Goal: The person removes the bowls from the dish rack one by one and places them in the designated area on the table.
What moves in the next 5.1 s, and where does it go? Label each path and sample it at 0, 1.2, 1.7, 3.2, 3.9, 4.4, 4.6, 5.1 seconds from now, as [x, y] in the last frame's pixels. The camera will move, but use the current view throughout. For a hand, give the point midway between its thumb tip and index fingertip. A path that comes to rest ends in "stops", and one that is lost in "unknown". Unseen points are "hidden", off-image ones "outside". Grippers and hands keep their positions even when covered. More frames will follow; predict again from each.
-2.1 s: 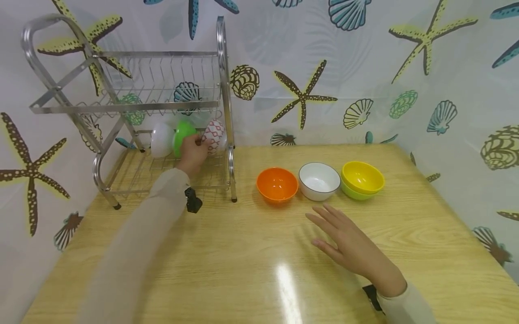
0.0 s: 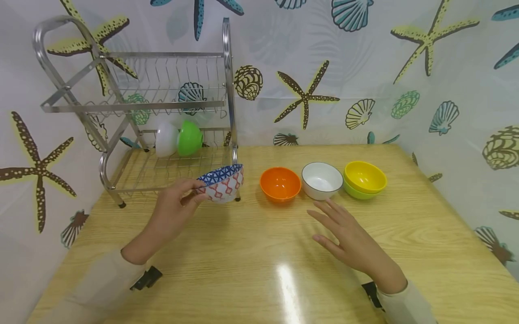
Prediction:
blue and red patterned bowl: [222, 184] [274, 214] [277, 220] [283, 226] [288, 223] [295, 216] [303, 212] [347, 190]
left hand: [211, 191] [259, 228] [265, 234] [270, 241] [275, 241] [275, 224] [267, 213] [247, 195]

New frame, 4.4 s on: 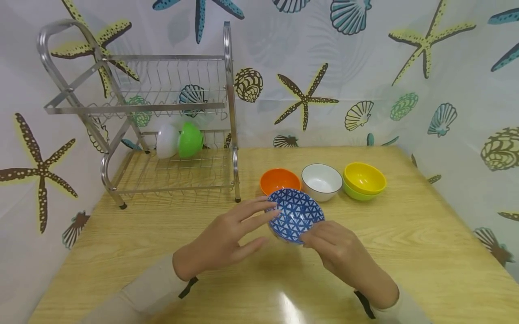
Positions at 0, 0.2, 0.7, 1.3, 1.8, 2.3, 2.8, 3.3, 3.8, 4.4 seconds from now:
blue and red patterned bowl: [295, 216] [303, 212] [346, 191] [403, 172] [414, 169] [415, 169] [403, 179] stops
left hand: [275, 225] [267, 213] [248, 196] [235, 190] [230, 187] [225, 187] [221, 185] [220, 183] [219, 177] [218, 172]
right hand: [303, 238] [312, 234] [350, 215] [397, 188] [407, 181] [407, 178] [395, 187] [392, 191] [389, 191] [395, 185]

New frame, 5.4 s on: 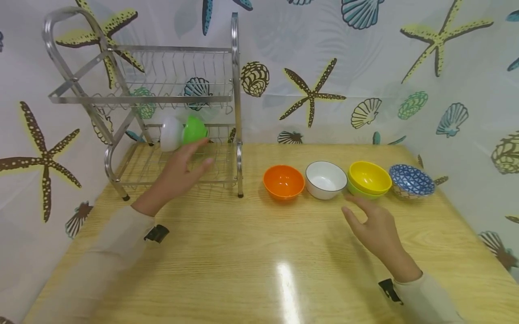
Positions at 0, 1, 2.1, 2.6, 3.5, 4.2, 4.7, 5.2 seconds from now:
bright green plastic bowl: [194, 132] [194, 132] [194, 132] [196, 132] [196, 133] [204, 135] stops
left hand: [214, 149] [198, 129] [192, 132] [194, 138] [192, 140] [199, 141] stops
right hand: [342, 201] [325, 214] [323, 220] [322, 224] [320, 225] stops

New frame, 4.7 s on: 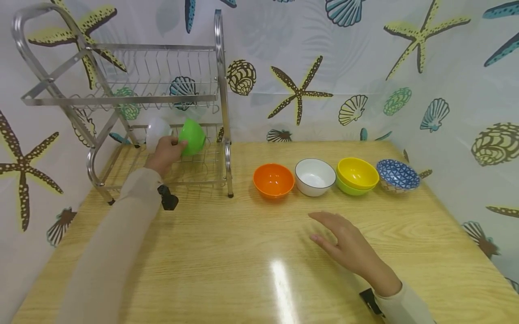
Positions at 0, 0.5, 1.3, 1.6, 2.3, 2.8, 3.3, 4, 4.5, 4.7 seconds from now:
bright green plastic bowl: [191, 138] [192, 138] [189, 140] [191, 142] [192, 150] [194, 158] [202, 167] [222, 180] [233, 189] [236, 190]
left hand: [190, 141] [190, 141] [186, 144] [188, 147] [187, 153] [187, 166] [194, 178] [212, 201] [224, 210] [228, 211]

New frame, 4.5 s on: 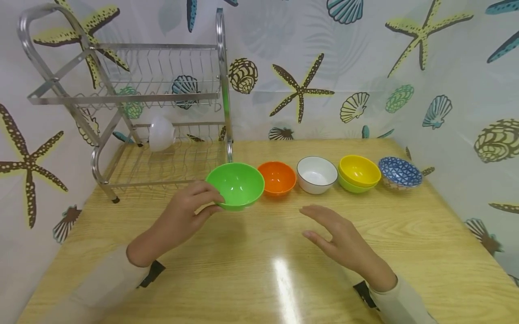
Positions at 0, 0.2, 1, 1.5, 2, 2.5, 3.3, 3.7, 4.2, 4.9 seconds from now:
bright green plastic bowl: [235, 186] [238, 187] [251, 195] [261, 203] [265, 207] [267, 210] [268, 210] [268, 209] [270, 204] [274, 181]
left hand: [226, 207] [230, 209] [242, 215] [250, 221] [255, 225] [258, 227] [258, 229] [257, 227] [257, 219] [235, 199]
right hand: [303, 218] [302, 217] [291, 220] [281, 226] [279, 228] [283, 226] [284, 228] [283, 226] [284, 222] [285, 198]

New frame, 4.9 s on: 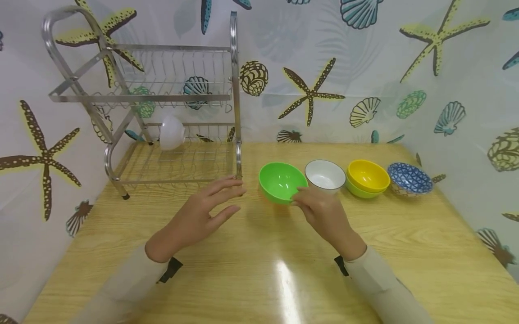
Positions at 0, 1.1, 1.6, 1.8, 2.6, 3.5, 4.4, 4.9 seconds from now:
left hand: [244, 199] [213, 181] [211, 177] [211, 176] [209, 171] [181, 139] [165, 124] [164, 129]
right hand: [293, 200] [287, 190] [287, 191] [287, 191] [286, 194] [295, 203] [300, 213] [300, 217]

